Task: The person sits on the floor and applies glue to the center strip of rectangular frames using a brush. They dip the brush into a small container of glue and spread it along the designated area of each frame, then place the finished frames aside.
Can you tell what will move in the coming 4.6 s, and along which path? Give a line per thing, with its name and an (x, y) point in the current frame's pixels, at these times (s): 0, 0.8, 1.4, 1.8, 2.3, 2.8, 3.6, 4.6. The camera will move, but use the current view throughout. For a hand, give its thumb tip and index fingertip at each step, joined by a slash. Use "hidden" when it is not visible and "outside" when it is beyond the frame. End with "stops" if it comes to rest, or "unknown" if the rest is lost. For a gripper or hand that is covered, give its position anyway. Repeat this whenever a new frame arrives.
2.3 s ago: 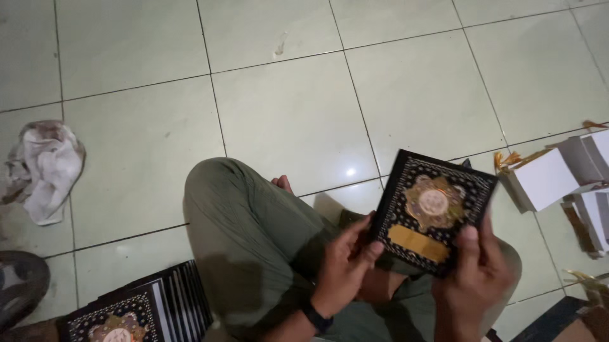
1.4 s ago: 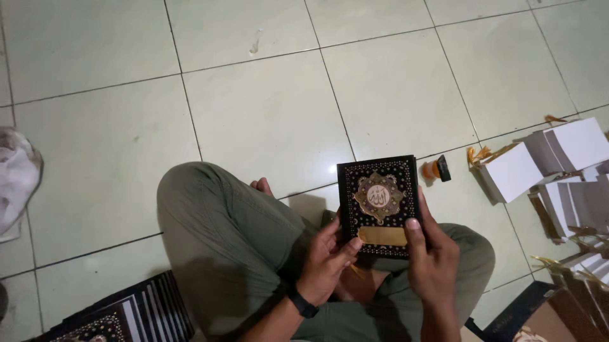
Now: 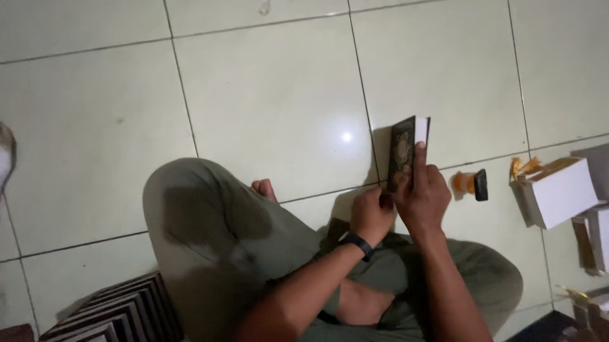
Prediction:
black book with ornate gold cover: (409, 154) (403, 157) (388, 166) (391, 164) (389, 151) (377, 161) (382, 169) outside
left hand: (386, 199)/(386, 201) (384, 212)/(379, 203) (363, 162)/(382, 159) (362, 169)/(379, 157) (372, 148)/(367, 139) (353, 163)/(364, 155) (367, 176)/(387, 169) outside/(437, 339)
right hand: (409, 170)/(420, 144) (406, 179)/(414, 149) (399, 185)/(403, 169) (414, 183)/(412, 172) (413, 171)/(409, 161) (404, 183)/(397, 168) (399, 191)/(393, 174) (441, 307)/(440, 310)

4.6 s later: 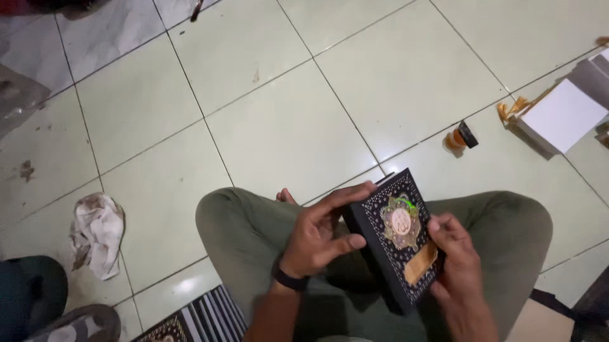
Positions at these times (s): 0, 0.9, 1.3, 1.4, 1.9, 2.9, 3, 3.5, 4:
black book with ornate gold cover: (396, 237) (390, 273) (395, 266) (395, 265) (376, 258) (380, 244) (380, 242) (387, 236) (396, 234)
left hand: (364, 240)/(366, 194) (374, 245)/(370, 213) (410, 291)/(358, 206) (411, 305)/(363, 216) (390, 284)/(338, 198) (378, 274)/(366, 242) (376, 270)/(368, 241) (371, 267)/(360, 248) (361, 258)/(359, 260)
right hand: (431, 223)/(433, 228) (408, 256)/(407, 262) (417, 251)/(407, 258) (414, 251)/(405, 254) (400, 253)/(402, 258) (408, 257)/(411, 265) (406, 256)/(410, 264) (415, 251)/(419, 259) (429, 249)/(430, 260)

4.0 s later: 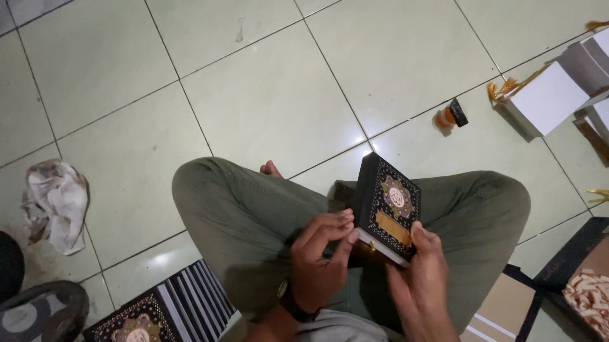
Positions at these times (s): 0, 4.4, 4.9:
black book with ornate gold cover: (388, 207) (334, 273) (329, 277)
left hand: (355, 230)/(353, 233) (297, 267)/(299, 232) (287, 270)/(298, 242)

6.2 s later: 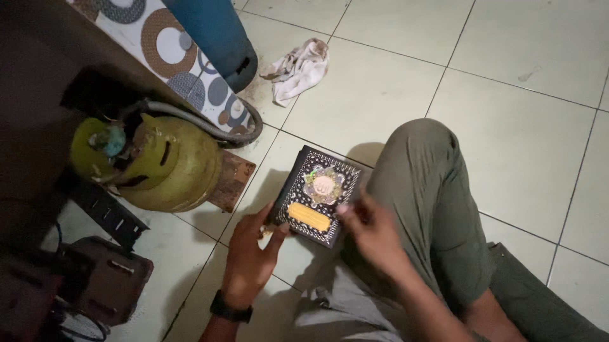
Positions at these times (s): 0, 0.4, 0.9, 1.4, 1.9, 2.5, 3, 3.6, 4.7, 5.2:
black-edged cardboard book cover frame: hidden hidden hidden hidden outside outside outside outside outside (594, 240)
left hand: (286, 227)/(276, 206) (293, 207)/(295, 191) (297, 193)/(290, 178) (305, 180)/(277, 146) (355, 235)/(363, 238) (389, 160)/(390, 158) (442, 158)/(442, 157) (547, 216)/(551, 214) (574, 234)/(583, 234) (583, 197)/(599, 189)
right hand: (344, 208)/(354, 184) (325, 220)/(347, 186) (354, 213)/(359, 200) (379, 217)/(373, 203) (428, 208)/(421, 215) (410, 193)/(407, 168) outside outside outside outside

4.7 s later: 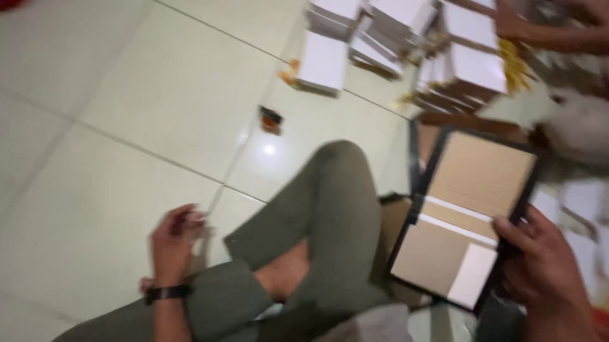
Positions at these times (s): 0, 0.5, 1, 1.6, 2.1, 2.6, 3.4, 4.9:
black-edged cardboard book cover frame: (462, 219) (205, 188) (192, 191) (185, 191) stops
small black glue brush: (271, 115) (271, 115) (271, 115) (275, 105) (273, 113) (275, 115) (283, 100) (279, 96)
left hand: (194, 221)/(195, 209) (152, 210)/(143, 192) (146, 199)/(144, 188) (227, 164)/(209, 137) (271, 133)/(244, 106) (264, 131)/(246, 107) (266, 131)/(243, 108) (266, 130)/(240, 107)
right hand: (489, 222)/(488, 204) (244, 182)/(254, 175) (269, 127)/(275, 108) (271, 114)/(276, 108) (272, 116)/(267, 105) (272, 115)/(272, 107) (288, 94)/(286, 92) (282, 85)/(282, 93)

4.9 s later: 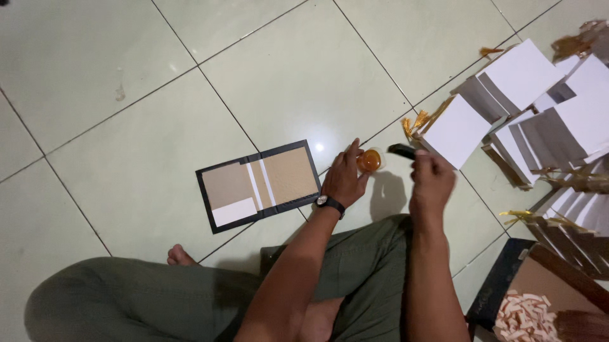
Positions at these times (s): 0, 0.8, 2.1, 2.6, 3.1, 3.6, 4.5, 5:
small black glue brush: (404, 152) (440, 142) (396, 158) (329, 147) (264, 150) (259, 154) (251, 160) (249, 165)
left hand: (367, 174)/(358, 140) (319, 178)/(318, 142) (232, 208)/(212, 162) (232, 204)/(213, 161) (229, 190)/(224, 160) stops
right hand: (421, 150)/(415, 157) (454, 149)/(452, 142) (405, 159)/(411, 165) (347, 150)/(352, 170) (272, 150)/(271, 147) (264, 155)/(266, 149) (257, 168)/(250, 153) (257, 172)/(248, 162)

